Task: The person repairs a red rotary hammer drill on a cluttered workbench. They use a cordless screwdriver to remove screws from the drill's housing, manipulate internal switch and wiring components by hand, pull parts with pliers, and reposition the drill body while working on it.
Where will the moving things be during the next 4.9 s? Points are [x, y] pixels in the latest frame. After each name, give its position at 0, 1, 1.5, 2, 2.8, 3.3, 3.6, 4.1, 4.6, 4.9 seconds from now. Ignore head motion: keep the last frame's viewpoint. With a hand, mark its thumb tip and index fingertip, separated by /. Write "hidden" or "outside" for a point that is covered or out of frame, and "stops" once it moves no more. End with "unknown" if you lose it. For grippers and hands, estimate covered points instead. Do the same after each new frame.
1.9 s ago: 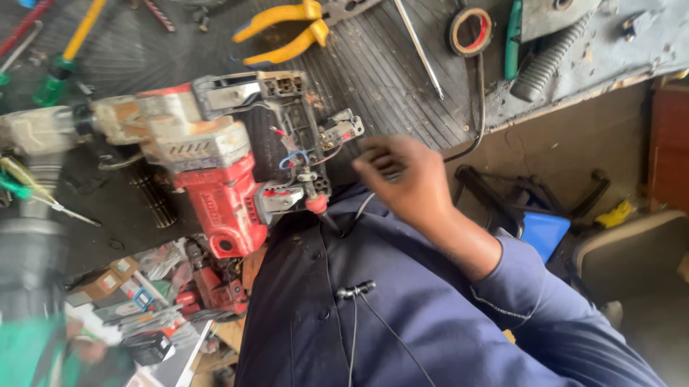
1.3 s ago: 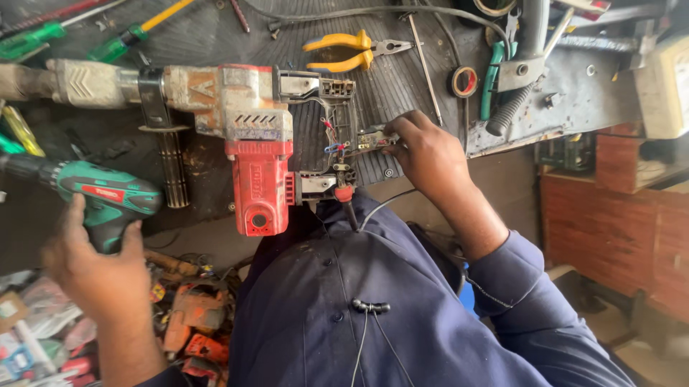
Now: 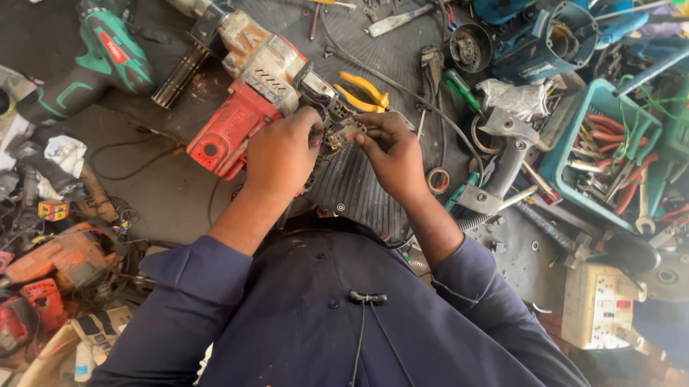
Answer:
grey trigger switch: [344, 133] [330, 137] stops
left hand: [319, 140]/[315, 133] [294, 149]/[298, 130] [297, 157]/[297, 139] [316, 145]/[314, 114] [305, 138]/[302, 132] [317, 158]/[321, 156] [324, 157]/[321, 150] [326, 157]/[323, 152] [318, 152]/[315, 145] [319, 150]/[311, 148]
right hand: [359, 138]/[360, 117] [327, 152]/[325, 111] [336, 133]/[332, 111] [336, 140]/[342, 108] [334, 175]/[339, 164] [333, 170]/[330, 170] [332, 168]/[331, 169] [334, 165]/[328, 166] [324, 176]/[331, 166] [311, 171]/[322, 158]

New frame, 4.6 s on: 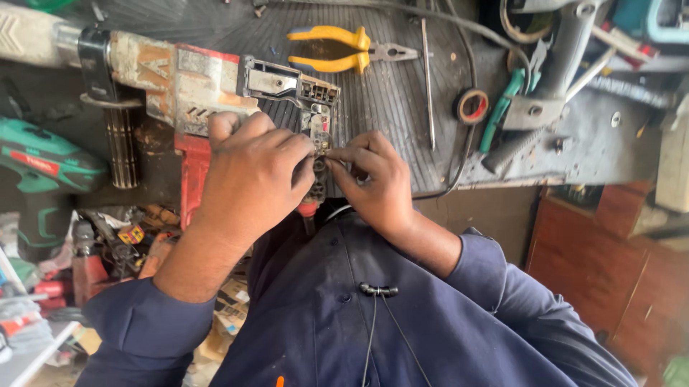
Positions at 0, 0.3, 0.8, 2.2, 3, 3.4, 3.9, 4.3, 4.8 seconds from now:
green cordless screwdriver: [41, 170] [41, 170] [41, 170] [13, 175] [74, 214] [112, 180] [190, 170] [145, 173] [158, 172]
left hand: [312, 160]/[304, 155] [312, 156]/[302, 158] [306, 165]/[310, 156] [74, 208]/outside [119, 244]/[97, 210] [93, 213]/[74, 149] [161, 175]/[205, 115] [94, 182]/[156, 114] [118, 177]/[143, 121]
right hand: [332, 166]/[334, 154] [316, 171]/[321, 152] [311, 165]/[318, 152] [300, 167]/[311, 157] [288, 173]/[300, 165] [300, 173]/[312, 174] [294, 172]/[308, 170] [293, 172]/[310, 174] [291, 173]/[303, 175]

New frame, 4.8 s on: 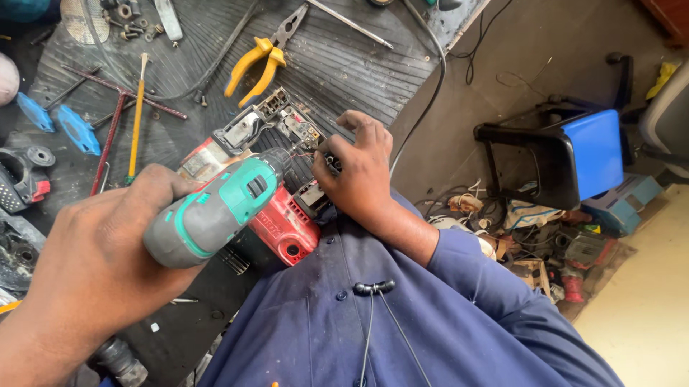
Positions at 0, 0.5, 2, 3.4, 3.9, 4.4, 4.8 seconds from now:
green cordless screwdriver: [213, 212] [217, 212] [244, 189] [203, 173] [177, 177] [174, 178] [248, 206]
left hand: [208, 238]/[184, 193] [206, 238]/[190, 191] [230, 202]/[248, 140] [195, 201]/[204, 118] [176, 215]/[192, 109] [187, 216]/[192, 113] [219, 230]/[253, 142]
right hand: [319, 158]/[326, 151] [318, 157]/[327, 151] [322, 154]/[327, 153] [308, 148]/[315, 141] [302, 141]/[307, 137] [306, 142]/[306, 132] [307, 143]/[308, 134]

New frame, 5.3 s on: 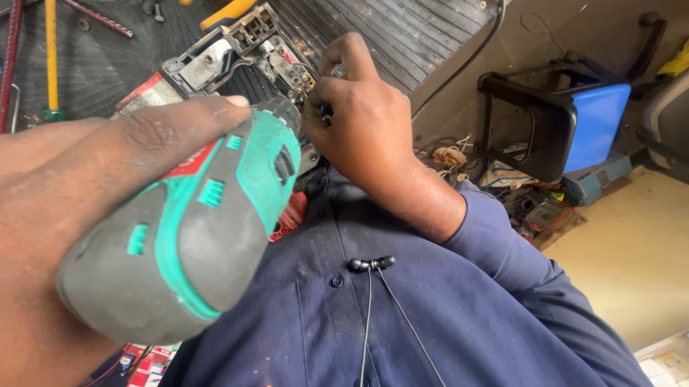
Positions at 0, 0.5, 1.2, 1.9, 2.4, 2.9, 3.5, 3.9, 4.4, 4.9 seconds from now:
green cordless screwdriver: [194, 220] [175, 231] [118, 225] [122, 275] [177, 283] [137, 319] [118, 295] [116, 271] [95, 271] [100, 274]
left hand: [223, 270]/[234, 108] [202, 255]/[194, 87] [162, 241]/[131, 128] [165, 290]/[139, 222] [204, 307]/[198, 238] [158, 347]/[159, 270] [158, 312]/[141, 259] [175, 282]/[121, 216] [153, 282]/[105, 216] [160, 281]/[105, 219]
right hand: [312, 114]/[320, 111] [310, 104]/[315, 97] [305, 102]/[309, 72] [312, 128]/[283, 75] [353, 140]/[333, 122] [318, 209]/[300, 205] [312, 119]/[325, 91] [311, 113]/[318, 94] [313, 96]/[312, 82] [305, 85]/[300, 59]

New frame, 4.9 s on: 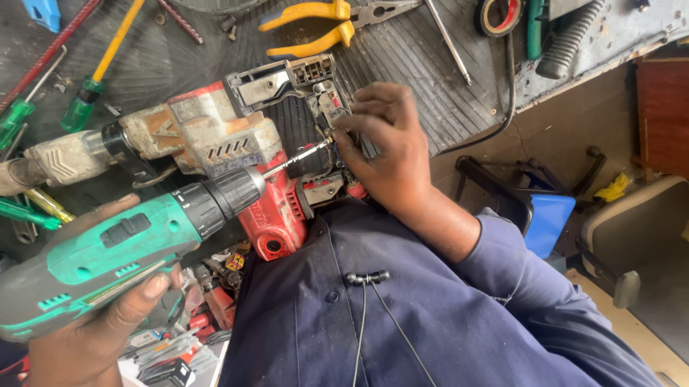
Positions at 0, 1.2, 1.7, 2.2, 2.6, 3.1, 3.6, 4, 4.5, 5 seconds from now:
green cordless screwdriver: [108, 256] [165, 248] [176, 246] [216, 263] [220, 271] [222, 259] [207, 256] [199, 251] [308, 267] [321, 250]
thin wire with red terminal: [307, 146] [307, 146] [307, 146] [307, 146] [307, 146] [307, 146] [363, 152] stops
left hand: [164, 276]/[127, 203] [192, 274]/[188, 202] [203, 269]/[208, 210] [234, 288]/[222, 204] [247, 297]/[227, 208] [251, 280]/[230, 193] [237, 292]/[226, 187] [228, 292]/[223, 175] [297, 275]/[309, 171] [309, 258]/[324, 153]
right hand: [341, 137]/[346, 117] [346, 156]/[345, 130] [348, 151]/[351, 128] [346, 158]/[347, 131] [344, 139]/[361, 111] [349, 152]/[354, 143] [342, 147]/[350, 142] [348, 159]/[351, 156] [344, 151]/[349, 141] [350, 150]/[354, 141]

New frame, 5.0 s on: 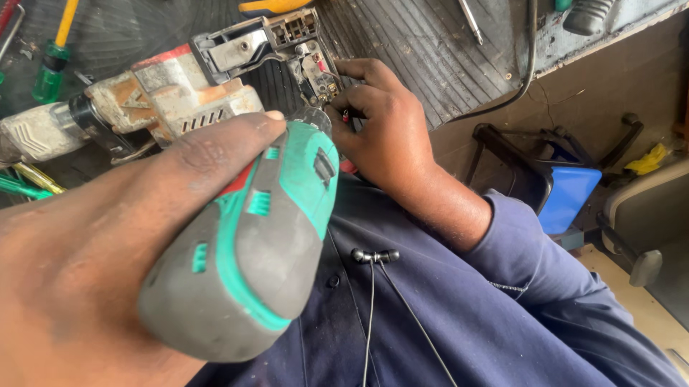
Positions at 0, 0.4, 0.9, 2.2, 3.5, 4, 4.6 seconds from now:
green cordless screwdriver: [253, 236] [242, 246] [252, 240] [52, 282] [153, 219] stops
grey trigger switch: [318, 76] [318, 76] [318, 76] [318, 76] [318, 76] [318, 76] [324, 63]
thin wire with red terminal: [346, 115] [348, 116] [348, 116] [290, 118] [290, 118] [328, 109] [316, 89]
left hand: [254, 243]/[256, 120] [254, 313]/[254, 130] [246, 283]/[263, 123] [100, 315]/[5, 272] [266, 204]/[237, 163] [329, 115]/[320, 112] [319, 103]/[306, 89]
right hand: [335, 117]/[339, 106] [330, 111]/[340, 108] [328, 109]/[340, 110] [342, 108]/[356, 78] [351, 139]/[349, 118] [391, 142]/[376, 131] [344, 60]/[344, 47]

